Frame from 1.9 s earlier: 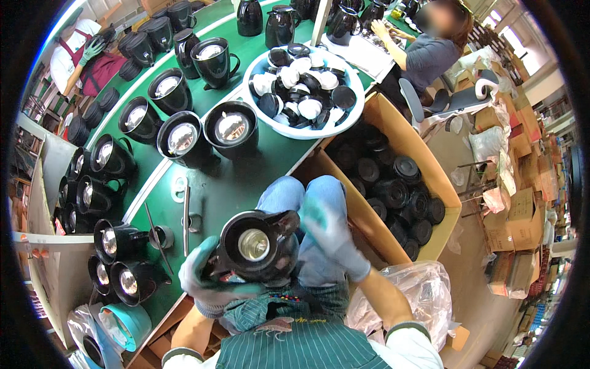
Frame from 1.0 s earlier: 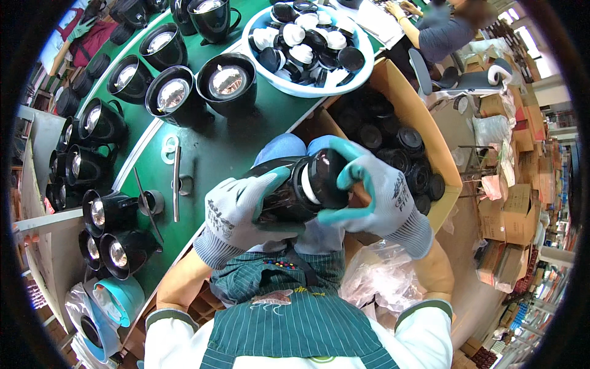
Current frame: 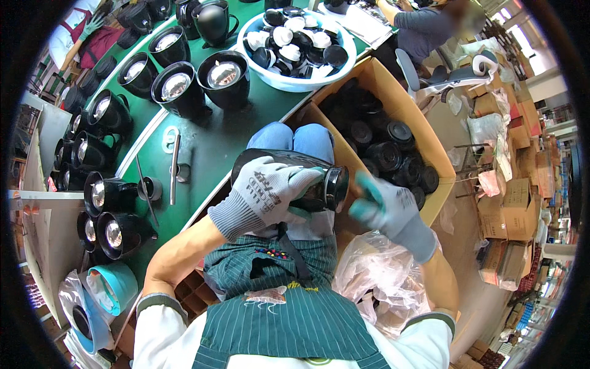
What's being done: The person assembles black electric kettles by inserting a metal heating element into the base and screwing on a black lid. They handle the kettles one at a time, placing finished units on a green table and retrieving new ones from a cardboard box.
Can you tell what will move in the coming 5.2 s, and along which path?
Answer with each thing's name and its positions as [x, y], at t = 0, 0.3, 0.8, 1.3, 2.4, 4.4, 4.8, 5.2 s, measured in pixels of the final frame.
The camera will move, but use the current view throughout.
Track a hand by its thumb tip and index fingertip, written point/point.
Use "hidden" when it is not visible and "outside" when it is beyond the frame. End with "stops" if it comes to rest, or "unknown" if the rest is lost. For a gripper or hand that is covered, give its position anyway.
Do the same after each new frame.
black kettle: [279, 179] [286, 179] [287, 191] outside outside stops
black and white screw lid: [337, 188] [340, 189] [343, 221] outside outside stops
black kettle: [213, 21] [213, 21] [213, 21] [213, 21] outside [261, 160] [259, 176] [256, 182]
round black kettle base: hidden hidden hidden hidden hidden [351, 117] [306, 157] [310, 172]
left hand: [300, 219]/[319, 172] [302, 218]/[323, 172] [320, 228]/[333, 216] outside [210, 3]/outside [248, 167]/[262, 157] [239, 175]/[256, 163] [226, 173]/[244, 162]
right hand: [350, 204]/[359, 181] [349, 193]/[356, 166] [345, 212]/[341, 218] [343, 185]/[332, 182] [336, 154]/[337, 138] [368, 136]/[368, 117] [310, 214]/[325, 147] [313, 224]/[320, 138]

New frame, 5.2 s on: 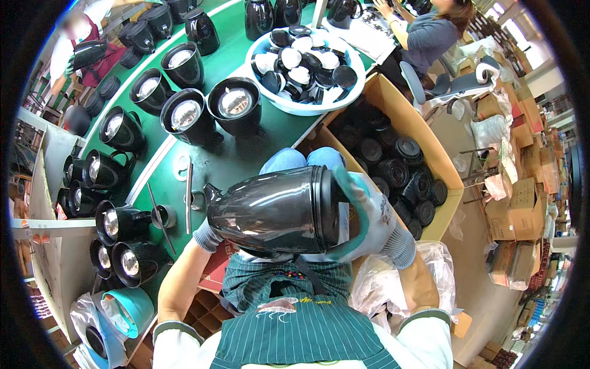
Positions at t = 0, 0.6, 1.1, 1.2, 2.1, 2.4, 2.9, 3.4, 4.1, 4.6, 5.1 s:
black kettle: [272, 212] [268, 206] [275, 190] [278, 191] [279, 192] [271, 188] [273, 205] [294, 204] [284, 209] [266, 241] [261, 195]
round black kettle base: [330, 209] [330, 203] [337, 180] [337, 183] [336, 188] [340, 173] [328, 205] [354, 196] [348, 202] [296, 264] [323, 186]
left hand: [241, 205]/[258, 192] [249, 184]/[268, 181] [245, 191]/[249, 171] [247, 187]/[250, 169] [249, 183]/[272, 177] [233, 186]/[243, 175] [250, 205]/[263, 183] [253, 202]/[257, 175] [253, 200]/[250, 173] [269, 219]/[277, 189] [227, 195]/[233, 175]
right hand: [333, 256]/[340, 179] [335, 242]/[330, 200] [359, 182]/[350, 158] [354, 174]/[342, 159] [341, 246]/[332, 185] [360, 166]/[349, 138] [327, 249]/[330, 170] [353, 190]/[337, 158] [340, 197]/[332, 161] [293, 302]/[273, 231] [329, 196]/[318, 165]

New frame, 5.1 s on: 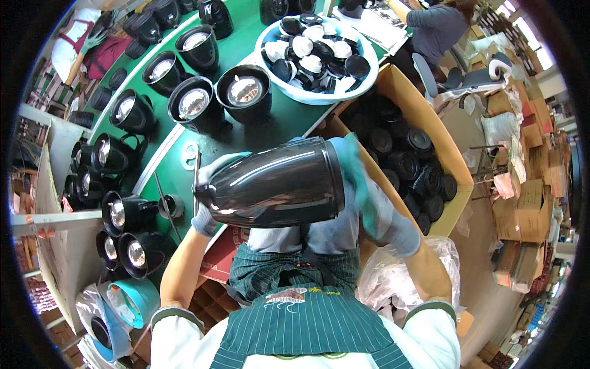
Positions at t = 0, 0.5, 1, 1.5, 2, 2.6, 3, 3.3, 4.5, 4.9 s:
black kettle: [272, 184] [272, 197] [275, 208] [303, 202] [367, 206] [312, 225] [314, 226] [307, 234] stops
round black kettle base: [336, 177] [337, 193] [342, 211] [367, 201] [343, 206] [315, 212] [311, 215] [309, 227] stops
metal T-handle wrench: [197, 177] [197, 177] [197, 177] [197, 177] [197, 177] [197, 184] [330, 195] [318, 205] [310, 198] [312, 188]
left hand: [237, 184]/[243, 163] [245, 197]/[246, 171] [250, 195]/[253, 173] [284, 201]/[296, 158] [331, 271]/[348, 178] [207, 192]/[186, 182] [299, 214]/[311, 180] [301, 229]/[296, 191] [379, 179]/[366, 194] [369, 182]/[374, 162]
right hand: [342, 188]/[332, 155] [343, 220]/[332, 153] [357, 243]/[358, 161] [371, 199]/[359, 177] [396, 190]/[371, 172] [316, 245]/[324, 186] [362, 209]/[336, 174] [337, 170]/[321, 159] [294, 278]/[299, 261] [285, 253]/[276, 239]

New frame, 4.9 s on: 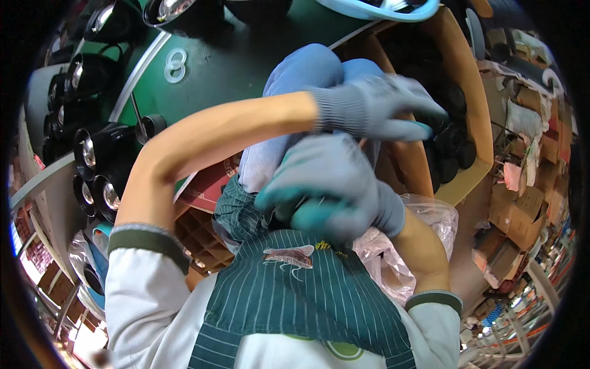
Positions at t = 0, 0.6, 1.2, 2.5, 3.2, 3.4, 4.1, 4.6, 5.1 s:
black kettle: [300, 198] [300, 198] [300, 198] [295, 91] [314, 116] [322, 124] [337, 131] [337, 131] hidden
metal T-handle wrench: [362, 148] [344, 133] [332, 157] [176, 107] stops
black and white screw lid: hidden hidden hidden hidden [407, 125] [415, 145] [412, 177] [406, 184] hidden
left hand: [416, 137]/[424, 111] [343, 176]/[324, 132] [312, 174]/[333, 124] [268, 155]/[255, 116] [337, 178]/[331, 136] [351, 187]/[354, 151] [363, 201]/[375, 185] [370, 215]/[371, 209] outside
right hand: [290, 233]/[279, 200] [378, 87]/[351, 80] [410, 178]/[389, 159] [373, 16]/[363, 3] [391, 178]/[427, 93] [401, 190]/[437, 108] [408, 197]/[430, 148] [398, 185]/[402, 160] [408, 150]/[382, 131]

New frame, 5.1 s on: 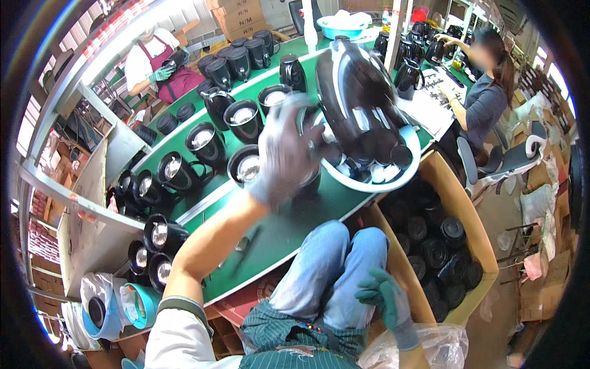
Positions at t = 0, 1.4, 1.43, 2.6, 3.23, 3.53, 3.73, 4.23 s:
black kettle: [358, 97] [320, 99] stops
black and white screw lid: [392, 150] [307, 67] [305, 66] hidden hidden hidden hidden hidden
black kettle: [276, 101] [305, 116] [308, 133] [252, 258] [312, 272] [307, 279] [314, 288] [326, 292]
round black kettle base: hidden hidden hidden [411, 267] [421, 249] [357, 290] [352, 303] [359, 306]
left hand: [332, 149]/[319, 141] [264, 138]/[280, 122] [261, 154]/[280, 140] [281, 274]/[284, 260] [299, 270]/[313, 261] [301, 275]/[317, 267] [296, 277]/[313, 270] [302, 276]/[319, 272]
right hand: [386, 283]/[371, 274] [339, 209]/[346, 158] [334, 204]/[334, 153] [398, 266]/[421, 260] [407, 268]/[431, 236] [342, 330]/[361, 277] [341, 345]/[352, 296] [351, 337]/[367, 289]

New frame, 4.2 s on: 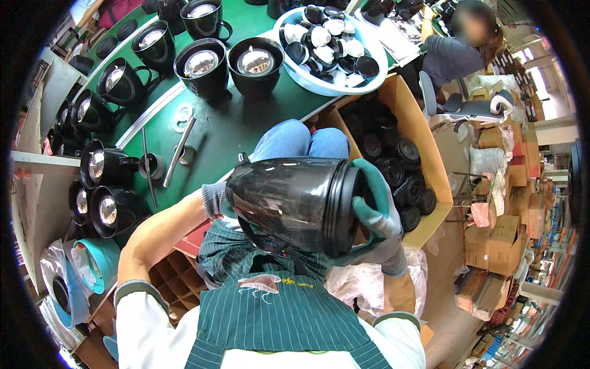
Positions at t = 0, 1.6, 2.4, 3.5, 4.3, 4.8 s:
black kettle: [288, 203] [294, 173] [286, 181] [297, 199] [274, 184] [280, 181]
round black kettle base: [345, 208] [366, 177] [368, 188] [352, 201] [346, 198] [358, 193]
left hand: [260, 185]/[279, 180] [257, 162]/[259, 140] [245, 165]/[247, 138] [265, 182]/[277, 160] [240, 154]/[247, 138] [244, 157]/[250, 141]
right hand: [338, 249]/[355, 186] [363, 181]/[358, 135] [379, 220]/[371, 161] [346, 176]/[328, 167] [363, 187]/[339, 146] [351, 239]/[385, 155]

